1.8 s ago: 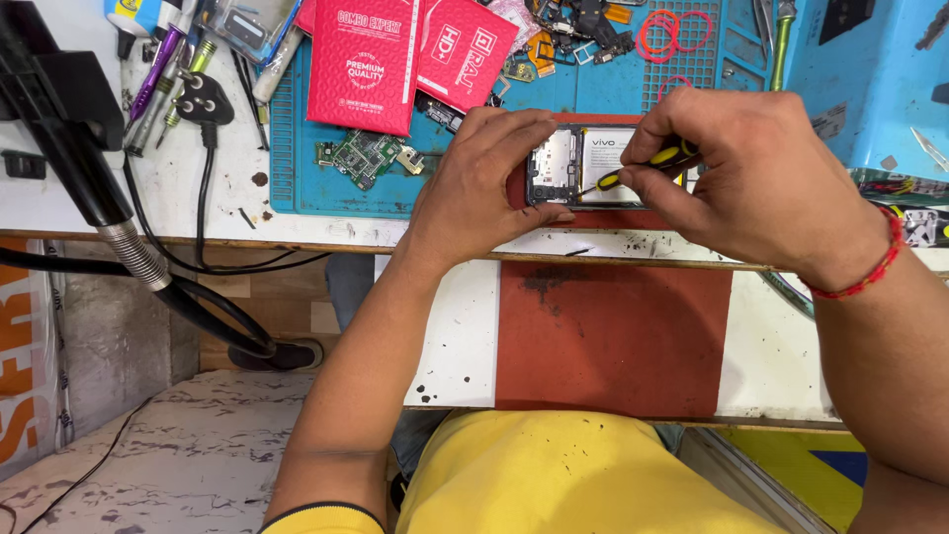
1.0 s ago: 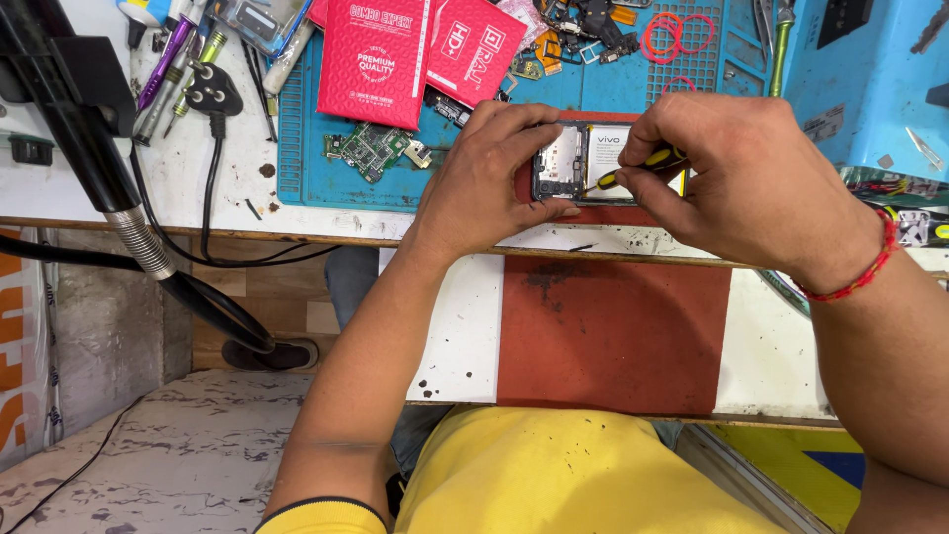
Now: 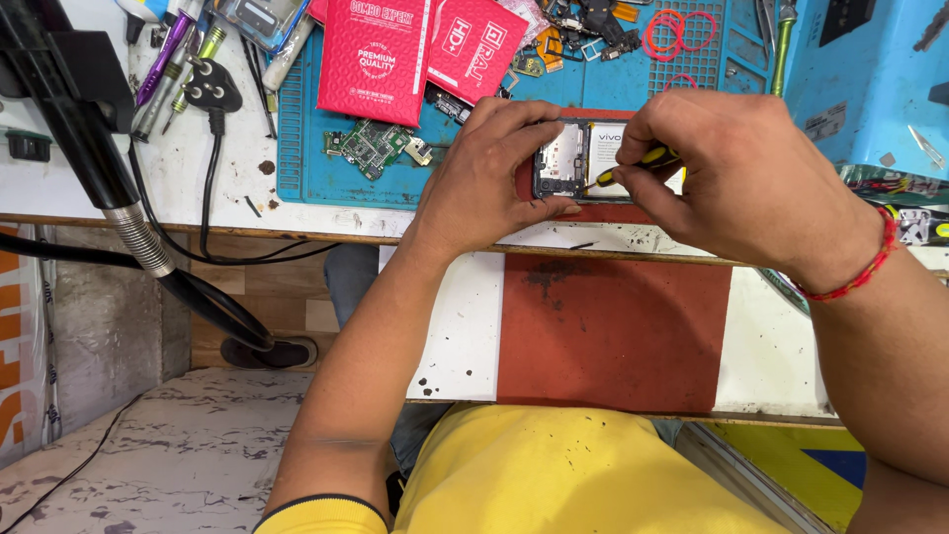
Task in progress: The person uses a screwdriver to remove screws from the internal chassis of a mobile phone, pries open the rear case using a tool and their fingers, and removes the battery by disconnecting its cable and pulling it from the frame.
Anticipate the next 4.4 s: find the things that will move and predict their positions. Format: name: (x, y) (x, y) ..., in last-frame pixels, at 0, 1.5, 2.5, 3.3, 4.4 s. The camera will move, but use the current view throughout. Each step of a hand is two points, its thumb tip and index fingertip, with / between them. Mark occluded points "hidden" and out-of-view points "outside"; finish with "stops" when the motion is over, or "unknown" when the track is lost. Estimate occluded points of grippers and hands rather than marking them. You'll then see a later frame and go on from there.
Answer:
black and yellow screwdriver: (647, 160) (608, 162) (609, 163) (625, 157) (665, 152)
opened Vivo phone: (615, 160) (604, 160) (608, 161) (623, 167) (639, 165)
left hand: (569, 210)/(559, 125) (570, 213)/(563, 128) (573, 209)/(565, 145) (569, 210)/(559, 153) (562, 190)/(571, 185)
right hand: (629, 174)/(635, 153) (612, 173)/(611, 148) (621, 175)/(627, 151) (623, 173)/(624, 137) (658, 169)/(667, 142)

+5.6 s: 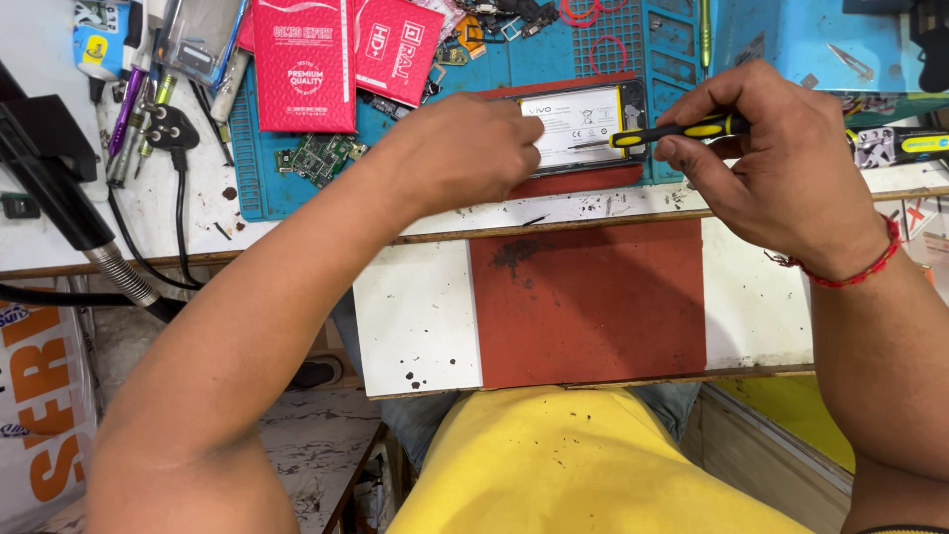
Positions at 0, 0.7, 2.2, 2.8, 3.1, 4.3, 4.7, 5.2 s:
black and yellow screwdriver: (685, 131) (612, 160) (554, 167) (507, 174) (513, 172) (678, 215) (673, 221) (693, 221)
opened Vivo phone: (569, 131) (523, 149) (508, 155) (481, 164) (500, 163) (572, 157) stops
small red rubber pad: (575, 181) (565, 203) stops
left hand: (508, 168)/(505, 167) (516, 229)/(485, 140) (496, 213)/(481, 172) (499, 213)/(481, 173) (500, 211)/(485, 173) (509, 204)/(500, 199) (513, 196)/(501, 189) (530, 184)/(520, 175)
right hand: (664, 144)/(695, 120) (595, 169)/(614, 140) (561, 175)/(557, 157) (527, 171)/(518, 155) (520, 168)/(519, 139) (676, 220)/(703, 203) (677, 226)/(702, 213) (700, 226)/(734, 212)

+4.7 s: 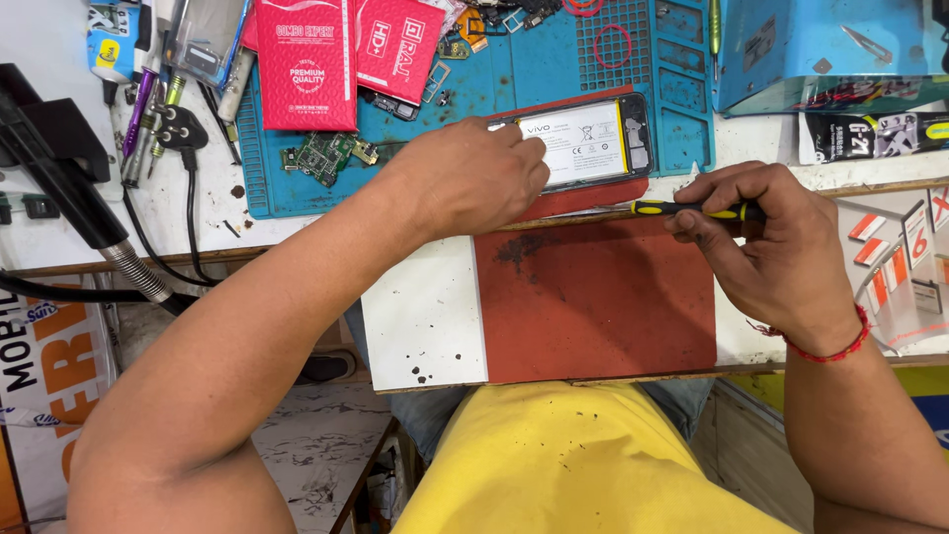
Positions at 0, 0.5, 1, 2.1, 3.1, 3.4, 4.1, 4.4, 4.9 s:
black and yellow screwdriver: (688, 211) (710, 210) (905, 238) hidden hidden (744, 98) (489, 74) (479, 75) (455, 86)
opened Vivo phone: (569, 145) (570, 145) (570, 145) (558, 152) (560, 150) (549, 148) (511, 144) stops
small red rubber pad: (578, 197) (578, 197) (578, 197) (578, 197) (578, 197) (595, 197) (546, 196) stops
left hand: (520, 187)/(507, 180) (536, 175)/(526, 166) (655, 145)/(662, 143) (546, 207)/(508, 113) (547, 210)/(509, 112) (548, 211)/(488, 107) (523, 202)/(435, 97) stops
right hand: (692, 216)/(719, 201) (718, 215)/(755, 199) (904, 252)/(944, 249) (792, 153)/(794, 120) (701, 159)/(695, 152) (722, 106)/(738, 82) (479, 49)/(533, 26) (468, 49)/(520, 30) (438, 85)/(475, 53)

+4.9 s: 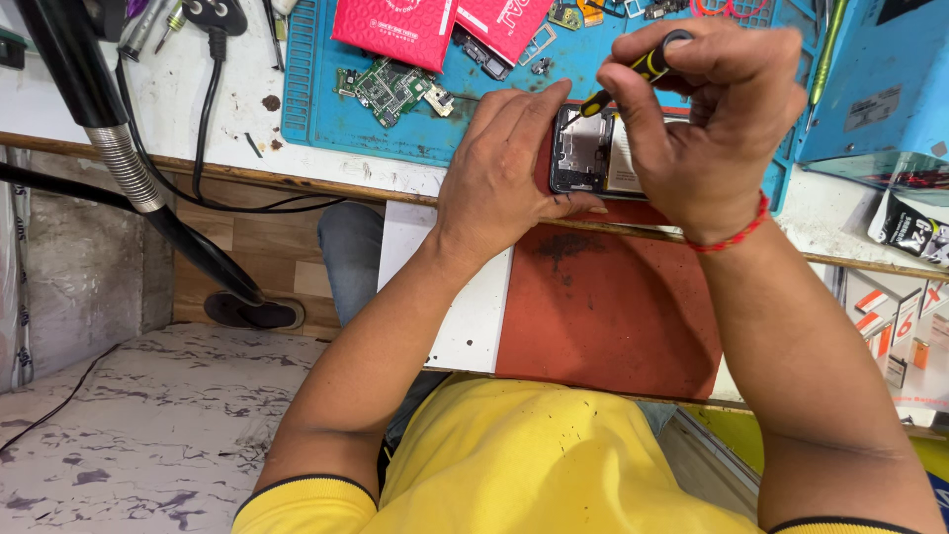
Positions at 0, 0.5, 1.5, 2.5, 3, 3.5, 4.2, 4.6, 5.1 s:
black and yellow screwdriver: (632, 77) (635, 85) (598, 84) (617, 61) (667, 66) (735, 107) (754, 123) (907, 68) (924, 87)
opened Vivo phone: (626, 153) (636, 156) (645, 160) (645, 160) (645, 160) (646, 160) (656, 162) (635, 166) (635, 166)
left hand: (599, 210)/(562, 82) (601, 208)/(562, 83) (600, 209)/(567, 85) (599, 202)/(567, 98) (557, 130)/(556, 125) (544, 120)/(541, 115) (553, 138)/(555, 110) (703, 185)/(708, 170) (679, 194)/(694, 183)
right hand: (604, 68)/(685, 52) (611, 66)/(658, 45) (601, 92)/(588, 66) (605, 84)/(614, 36) (686, 86)/(679, 60) (742, 125)/(738, 101) (760, 138)/(768, 127) (879, 106)/(902, 115) (892, 119)/(932, 126)

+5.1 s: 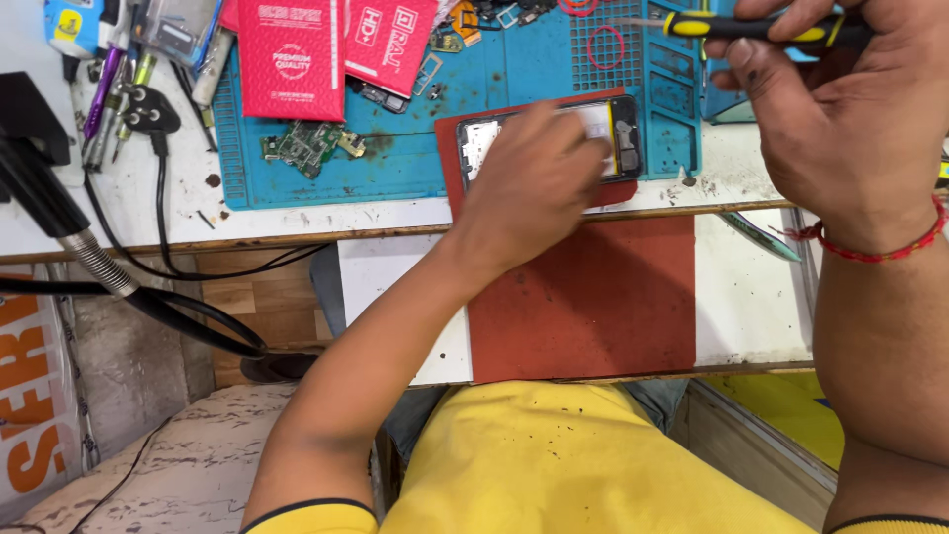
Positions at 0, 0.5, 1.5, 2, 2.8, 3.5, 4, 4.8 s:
black and yellow screwdriver: (759, 28) (534, 134) (468, 143) (466, 144) (463, 145) (499, 114) (614, 112) (630, 131)
small red rubber pad: (449, 169) (449, 169) (449, 169) (449, 169) (449, 169) (449, 169) (548, 204) (471, 214)
left hand: (589, 176)/(598, 163) (477, 203)/(458, 177) (474, 202)/(460, 173) (476, 203)/(461, 175) (475, 204)/(461, 176) (462, 182)/(460, 169) (465, 161)/(460, 161) (465, 167)/(458, 167)
right hand: (745, 64)/(774, 63) (519, 141)/(534, 116) (488, 142)/(458, 140) (480, 156)/(443, 160) (469, 141)/(464, 125) (510, 133)/(492, 109) (624, 121)/(620, 105) (630, 143)/(640, 129)

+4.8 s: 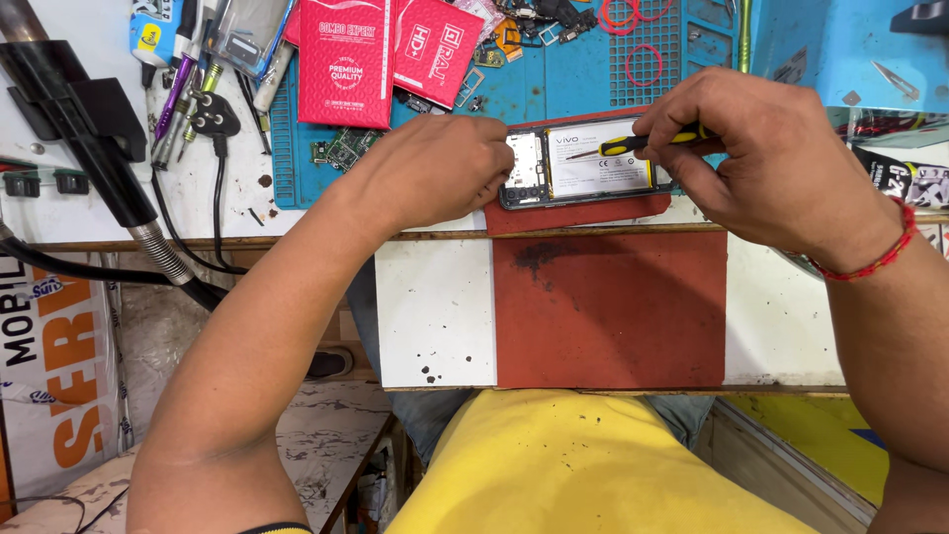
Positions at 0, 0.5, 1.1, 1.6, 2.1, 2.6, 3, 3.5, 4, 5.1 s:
black and yellow screwdriver: (655, 139) (652, 146) (828, 99) (878, 113) (582, 184) (553, 180) (548, 180) hidden hidden (473, 178)
opened Vivo phone: (587, 162) (586, 161) (559, 152) stops
left hand: (493, 172)/(485, 172) (492, 174)/(491, 161) (657, 174)/(661, 163) (654, 166)/(692, 143) (490, 206)/(473, 178) (485, 210)/(475, 189) (486, 210)/(476, 188) (485, 209)/(474, 188) (489, 208)/(475, 180) (488, 206)/(478, 177)
right hand: (656, 150)/(666, 137) (654, 158)/(660, 145) (826, 121)/(856, 106) (872, 133)/(913, 116) (564, 190)/(581, 179) (553, 185)/(551, 175) (546, 185)/(546, 174) (486, 243)/(473, 197) (483, 213)/(481, 173) (481, 175)/(477, 141)

